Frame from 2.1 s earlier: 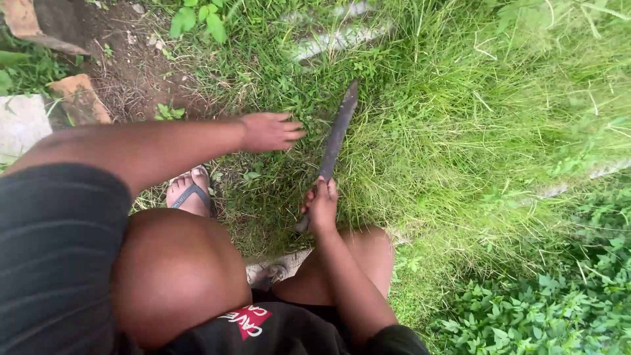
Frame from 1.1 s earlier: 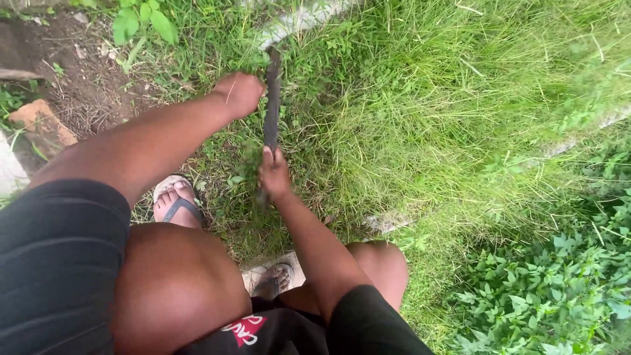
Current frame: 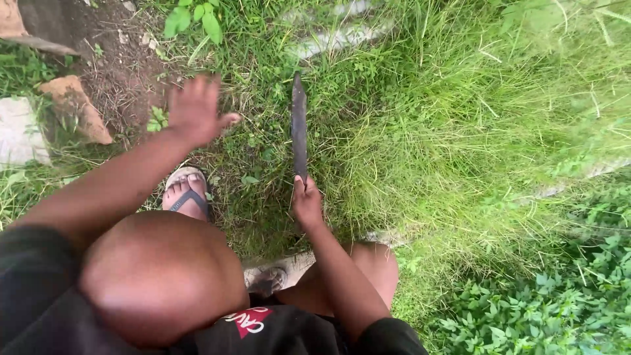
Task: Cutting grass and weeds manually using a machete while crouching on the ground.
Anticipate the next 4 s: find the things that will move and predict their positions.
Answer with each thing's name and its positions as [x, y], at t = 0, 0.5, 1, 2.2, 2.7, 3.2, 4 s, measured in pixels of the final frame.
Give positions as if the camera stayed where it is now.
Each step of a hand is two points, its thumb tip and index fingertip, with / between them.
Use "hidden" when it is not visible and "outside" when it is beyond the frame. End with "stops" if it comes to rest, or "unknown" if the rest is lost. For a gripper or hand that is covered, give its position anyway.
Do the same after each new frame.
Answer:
machete: [300, 143] [299, 128] [270, 122] [263, 192] [350, 159] [401, 179] [422, 230]
handful of grass and weeds: hidden [263, 80] [245, 70] [51, 121] hidden hidden hidden
left hand: [238, 113]/[222, 76] [253, 90]/[266, 73] [235, 86]/[242, 59] [55, 123]/[39, 139] [293, 139]/[302, 109] [356, 187]/[369, 165] [387, 165]/[374, 162]
right hand: [296, 180]/[292, 190] [296, 160]/[291, 170] [276, 157]/[273, 158] [291, 229]/[295, 238] [337, 218]/[333, 207] [372, 232]/[371, 219] [397, 255]/[392, 248]

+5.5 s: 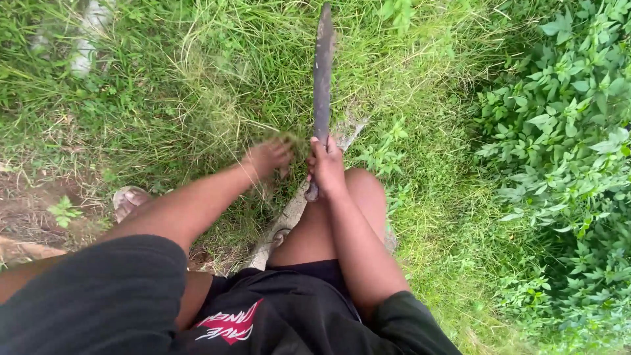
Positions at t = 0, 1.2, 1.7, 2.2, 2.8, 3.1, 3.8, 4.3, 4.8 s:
machete: [321, 99] [257, 125] [265, 146] [267, 147] [254, 145] [250, 139] [237, 132] [227, 141] [248, 150]
bunch of long grass: [256, 138] [200, 90] [199, 89] [217, 100] [203, 98] [199, 99] [196, 97] [188, 110] [188, 111]
left hand: [272, 155]/[287, 157] [224, 112]/[217, 118] [231, 107]/[231, 104] [248, 115]/[247, 106] [236, 112]/[228, 124] [234, 109]/[233, 121] [229, 121]/[229, 125] [220, 120]/[218, 127] [215, 136]/[197, 120]
right hand: [315, 139]/[312, 140] [264, 171]/[258, 178] [263, 179]/[259, 183] [266, 175]/[261, 181] [251, 170]/[246, 179] [246, 161]/[245, 170] [230, 146]/[231, 150] [214, 153]/[217, 159] [243, 177]/[241, 182]

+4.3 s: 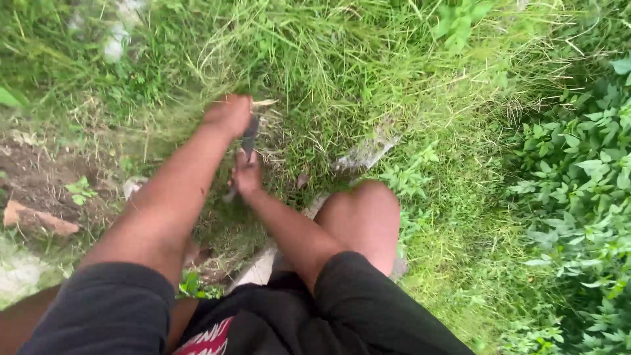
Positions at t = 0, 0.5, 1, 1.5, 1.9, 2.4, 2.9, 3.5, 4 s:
machete: [249, 136] [270, 152] [248, 145] [244, 142] [256, 139] [256, 146] [242, 138] [273, 128] [258, 160]
bunch of long grass: [215, 102] [215, 102] [223, 99] [226, 107] [226, 101] [223, 111] [217, 113] [227, 140] [195, 124]
left hand: [246, 116]/[243, 122] [238, 132]/[223, 112] [226, 119]/[230, 133] [225, 137]/[227, 143] [204, 111]/[250, 90] [221, 127]/[219, 126] [222, 125]/[222, 133] [227, 165]/[218, 135] [219, 135]/[214, 137]
right hand: [235, 147]/[237, 153] [261, 180]/[258, 184] [241, 159]/[239, 165] [234, 148]/[235, 153] [249, 164]/[252, 165] [248, 171]/[251, 171] [239, 169]/[244, 170] [282, 157]/[283, 155] [254, 187]/[259, 185]

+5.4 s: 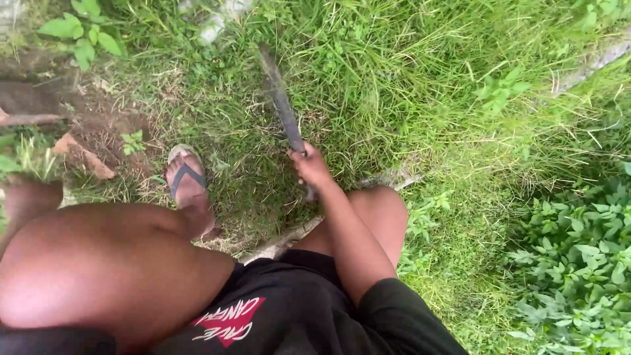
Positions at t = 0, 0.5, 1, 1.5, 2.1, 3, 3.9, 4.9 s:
machete: [287, 116] [288, 132] [303, 101] [287, 137] [283, 140] [289, 123] [301, 121] [305, 118]
left hand: [54, 167]/[15, 160] [221, 139]/[205, 107] [234, 146]/[229, 155] [230, 158]/[226, 167] [226, 152]/[222, 166] [218, 151]/[217, 161] [219, 152]/[220, 158] [228, 146]/[220, 150]
right hand: [292, 155]/[294, 145] [297, 174]/[299, 170] [310, 132]/[313, 132] [310, 150]/[314, 145] [308, 158]/[311, 149] [323, 163]/[319, 161] [332, 161]/[326, 155] [336, 154]/[336, 150]

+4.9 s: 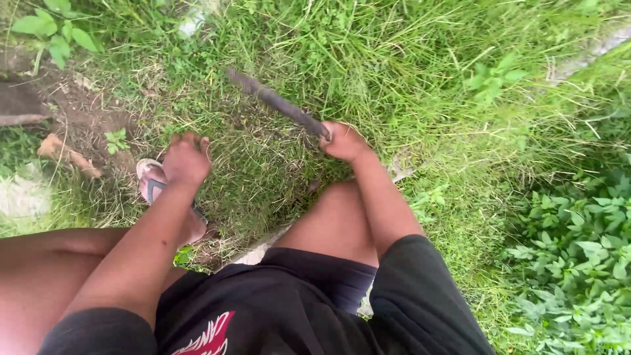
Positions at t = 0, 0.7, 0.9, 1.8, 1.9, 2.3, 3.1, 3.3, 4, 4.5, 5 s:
machete: [288, 109] [356, 99] [413, 95] [338, 65] [339, 67] [308, 33] [304, 35] [301, 18] [291, 22] [311, 78] [297, 84]
bunch of seeding grass: hidden hidden hidden outside outside outside outside outside outside outside [118, 51]
left hand: [206, 140]/[199, 144] [308, 110]/[317, 110] [313, 110]/[323, 117] [293, 3]/outside [292, 5]/outside [287, 4]/[280, 9] [292, 3]/[288, 7] [287, 18]/[283, 18] outside outside [140, 78]/[136, 64]
right hand: [321, 146]/[321, 142] [331, 135]/[338, 126] [363, 136]/[372, 131] [326, 101]/[321, 107] [325, 97]/[321, 101] [293, 70]/[302, 78] [293, 61]/[285, 71] [289, 23]/[281, 42] [283, 40]/[281, 54] [298, 106]/[296, 115] [292, 109]/[289, 115]

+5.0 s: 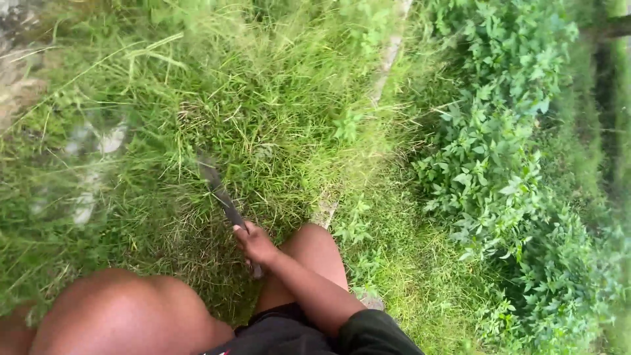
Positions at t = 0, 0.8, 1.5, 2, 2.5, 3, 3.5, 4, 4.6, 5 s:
machete: [228, 205] [250, 179] [210, 173] [189, 187] [178, 183] [182, 213] [248, 182] [250, 182] [250, 198] [229, 216]
bunch of seeding grass: hidden hidden [149, 147] [146, 154] [140, 150] [126, 154] [77, 165] hidden hidden hidden
left hand: [61, 290]/[45, 279] [230, 200]/[225, 169] [164, 161]/[151, 167] [157, 169]/[150, 173] [161, 166]/[157, 170] [145, 172]/[143, 168] [77, 186]/[77, 166] outside [200, 219]/[184, 189] [193, 223]/[188, 226]
right hand: [236, 227]/[234, 231] [248, 208]/[244, 213] [221, 208]/[217, 213] [196, 218]/[194, 226] [177, 208]/[184, 215] [194, 243]/[198, 248] [259, 214]/[259, 220] [262, 215]/[263, 222] [271, 223]/[270, 233] [246, 237]/[245, 247]

